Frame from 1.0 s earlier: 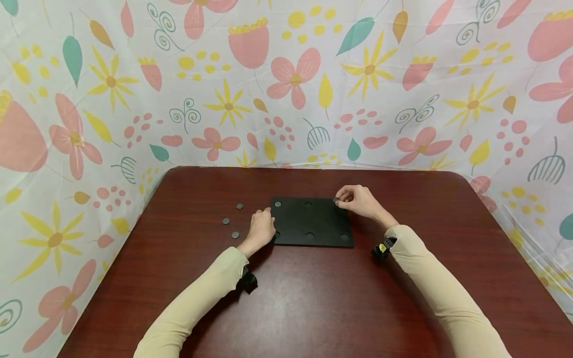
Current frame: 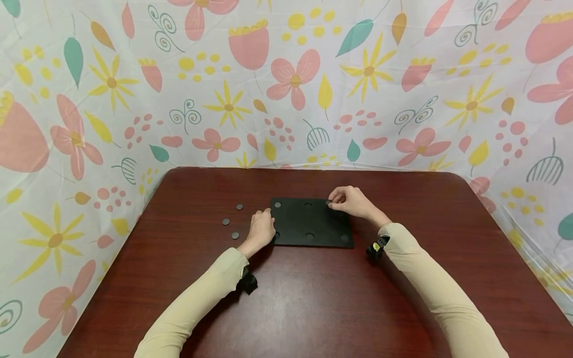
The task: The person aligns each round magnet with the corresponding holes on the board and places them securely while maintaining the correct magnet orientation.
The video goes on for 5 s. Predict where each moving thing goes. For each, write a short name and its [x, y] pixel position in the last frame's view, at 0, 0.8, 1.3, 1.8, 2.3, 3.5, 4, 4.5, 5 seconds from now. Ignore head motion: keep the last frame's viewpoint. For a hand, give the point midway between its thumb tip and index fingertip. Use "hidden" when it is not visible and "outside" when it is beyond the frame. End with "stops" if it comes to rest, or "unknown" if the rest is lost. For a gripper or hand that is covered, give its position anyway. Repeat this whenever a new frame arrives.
round gray magnet: [329, 202] [320, 204] [316, 205] [313, 204] [310, 203] stops
right hand: [338, 204] [330, 206] [325, 206] [322, 204] [319, 204] [318, 207] [324, 206] [332, 206] [340, 208]

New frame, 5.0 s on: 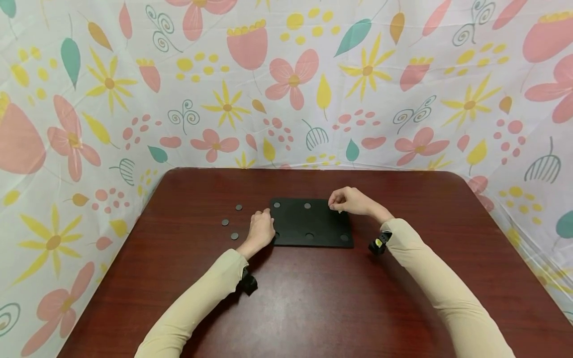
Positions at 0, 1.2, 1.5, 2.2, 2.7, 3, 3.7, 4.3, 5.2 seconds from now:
right hand: [339, 207] [352, 213] [358, 213] [372, 220] [380, 225] [383, 230] [386, 238] [388, 240] [388, 244]

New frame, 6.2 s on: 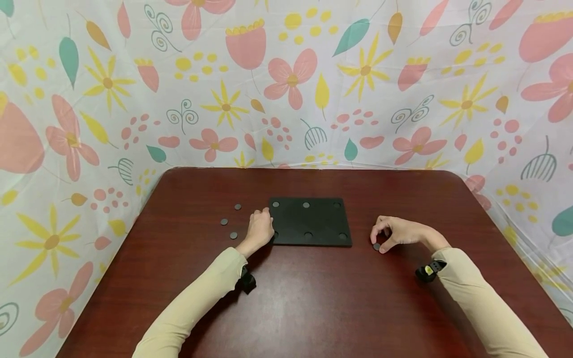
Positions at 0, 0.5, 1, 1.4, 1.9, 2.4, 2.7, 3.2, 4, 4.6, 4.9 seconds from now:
round gray magnet: [376, 247] [375, 241] [366, 227] [361, 224] [357, 218] [351, 212] [347, 208] [341, 203] [338, 201] stops
right hand: [385, 248] [383, 243] [375, 228] [370, 225] [366, 219] [359, 212] [355, 210] [350, 206] [346, 203] stops

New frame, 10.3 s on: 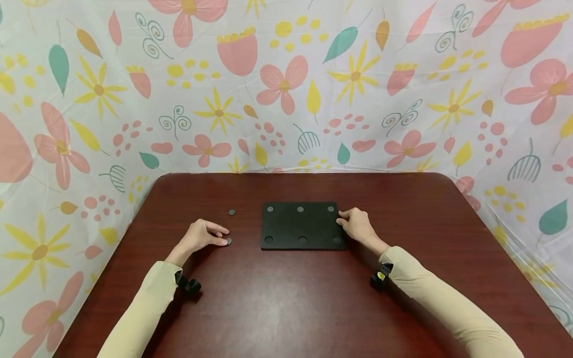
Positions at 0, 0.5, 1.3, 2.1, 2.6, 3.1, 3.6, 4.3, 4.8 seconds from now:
round gray magnet: [228, 241] [228, 240] [228, 239] [246, 229] [256, 228] [265, 231] [268, 235] stops
left hand: [237, 238] [238, 241] [239, 241] [258, 231] [267, 230] [275, 234] [278, 237] stops

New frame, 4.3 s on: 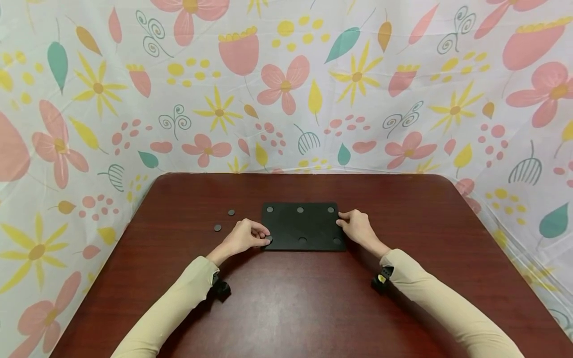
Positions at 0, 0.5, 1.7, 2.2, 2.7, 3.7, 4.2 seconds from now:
left hand: [279, 240] [278, 240] [245, 221] [228, 218] [227, 220] [230, 227] [229, 228]

